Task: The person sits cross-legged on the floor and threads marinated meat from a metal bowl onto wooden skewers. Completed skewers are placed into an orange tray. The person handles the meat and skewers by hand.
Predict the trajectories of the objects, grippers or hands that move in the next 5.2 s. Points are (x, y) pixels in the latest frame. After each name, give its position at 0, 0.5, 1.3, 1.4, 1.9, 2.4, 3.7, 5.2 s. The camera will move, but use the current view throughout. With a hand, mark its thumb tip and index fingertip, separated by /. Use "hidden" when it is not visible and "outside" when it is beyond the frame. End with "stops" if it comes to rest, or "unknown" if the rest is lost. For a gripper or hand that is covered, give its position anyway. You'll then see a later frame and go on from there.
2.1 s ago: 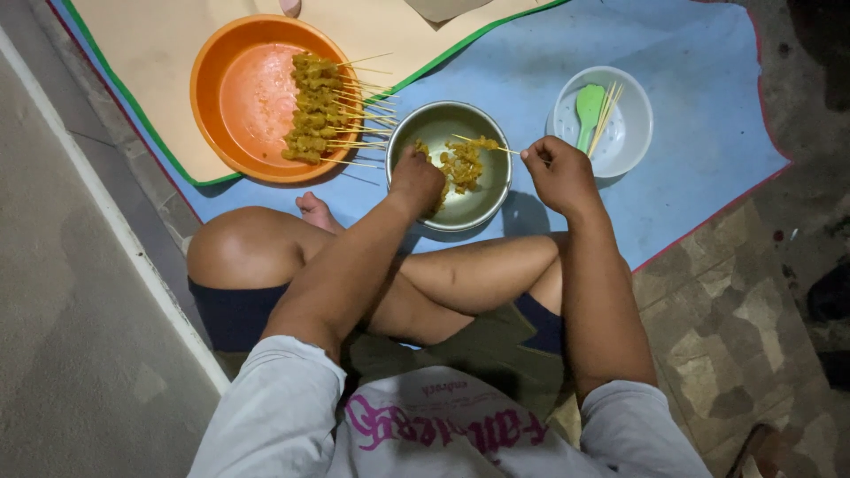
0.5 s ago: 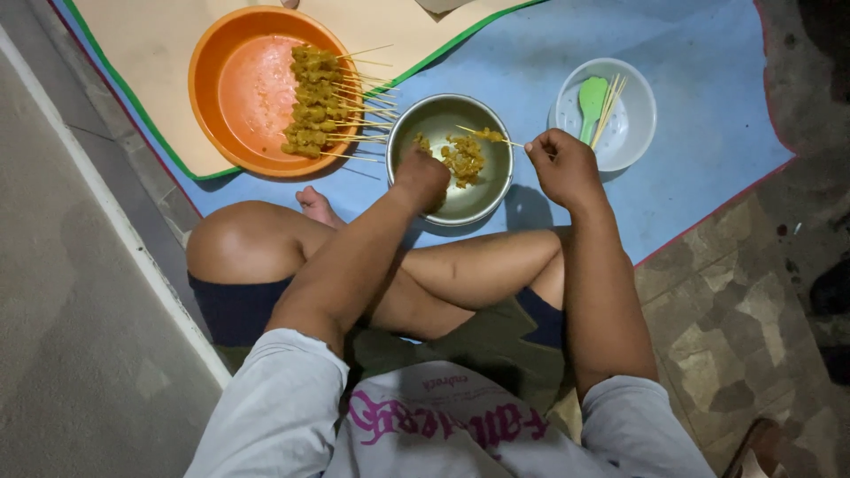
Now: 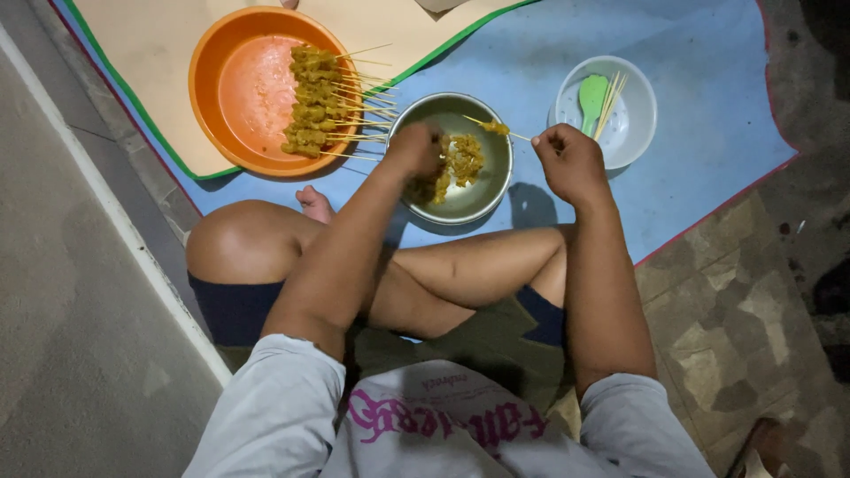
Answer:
piece of marinated meat: (440, 141) (446, 135) (452, 125) (452, 125) (450, 123) (457, 116) (456, 96) (454, 101)
left hand: (443, 151)/(437, 148) (445, 143)/(448, 130) (447, 133)/(449, 130) (447, 134)/(450, 131) (451, 124)/(451, 122) (449, 111)/(458, 125) (456, 90)/(447, 94) (460, 107)/(455, 96)

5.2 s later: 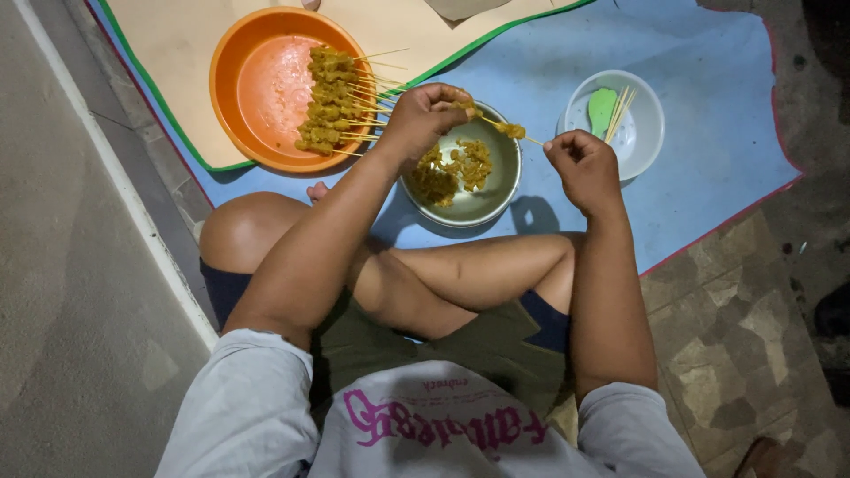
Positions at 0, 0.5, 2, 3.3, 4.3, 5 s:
wooden skewer with meat: (513, 130) (506, 131) (503, 136) stops
piece of marinated meat: (469, 109) (473, 112) (480, 128) (479, 136) (484, 123) (481, 126)
left hand: (474, 115)/(469, 104) (477, 114)/(474, 106) (474, 135)/(478, 119) (473, 137)/(475, 129) (477, 122)/(476, 119) (472, 129)/(476, 122)

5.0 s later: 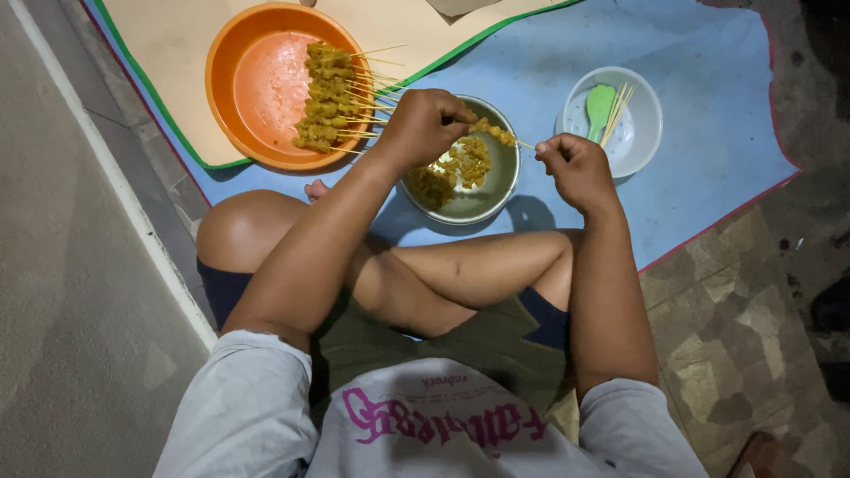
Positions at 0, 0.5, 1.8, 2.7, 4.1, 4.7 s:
wooden skewer with meat: (502, 135) (503, 129) (502, 124) (484, 122) stops
piece of marinated meat: (479, 123) (483, 116) (482, 111) (464, 98) stops
left hand: (471, 127)/(475, 120) (479, 119)/(475, 113) (484, 126)/(478, 103) (491, 130)/(479, 138) (484, 106)/(476, 104) (480, 104)/(473, 89)
right hand: (538, 142)/(538, 160) (541, 141)/(540, 159) (540, 146)/(536, 154) (511, 146)/(508, 157) stops

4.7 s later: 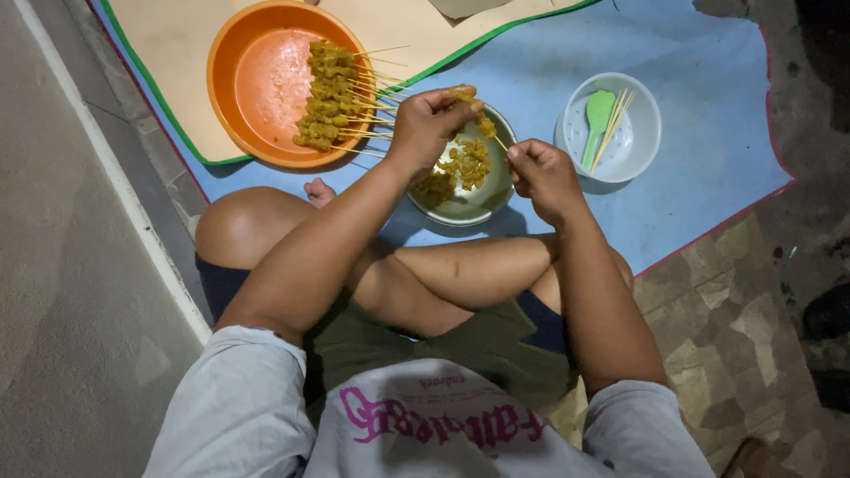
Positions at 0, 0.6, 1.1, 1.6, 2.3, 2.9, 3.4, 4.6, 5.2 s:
wooden skewer with meat: (486, 125) (489, 125) (485, 121) (484, 124) (485, 121) (485, 122) (484, 122) (483, 117) (501, 102)
piece of marinated meat: (469, 97) (469, 98) (467, 99) (464, 101) (466, 98) (468, 97) (464, 99) (467, 95) (490, 78)
left hand: (481, 105)/(474, 91) (483, 111)/(478, 96) (491, 119)/(481, 116) (481, 112)/(472, 129) (491, 125)/(481, 122) (473, 97)/(475, 94) (477, 104)/(475, 110) (477, 120)/(476, 106) (471, 158)/(470, 127)
right hand: (512, 149)/(512, 162) (512, 149)/(513, 162) (510, 148)/(509, 159) (510, 148)/(507, 161) (510, 148)/(508, 159) (511, 148)/(511, 162) (510, 149)/(508, 159) (511, 151)/(506, 159) (526, 153)/(522, 145)

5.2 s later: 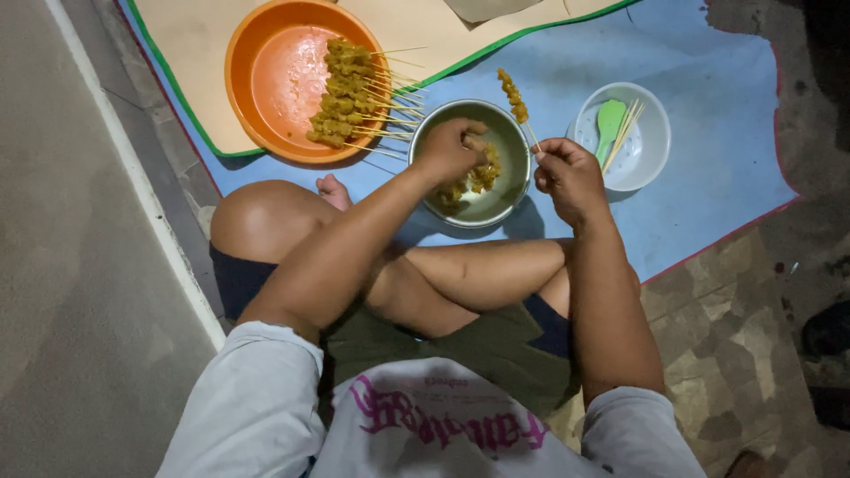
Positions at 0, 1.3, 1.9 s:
wooden skewer with meat: (517, 105) (474, 93) (372, 100)
piece of marinated meat: (506, 81) (453, 79) hidden
left hand: (484, 159)/(484, 129) (477, 185)/(477, 175) (475, 184)/(472, 178)
right hand: (539, 157)/(535, 149) (517, 127)/(514, 120) (423, 121)/(418, 125)

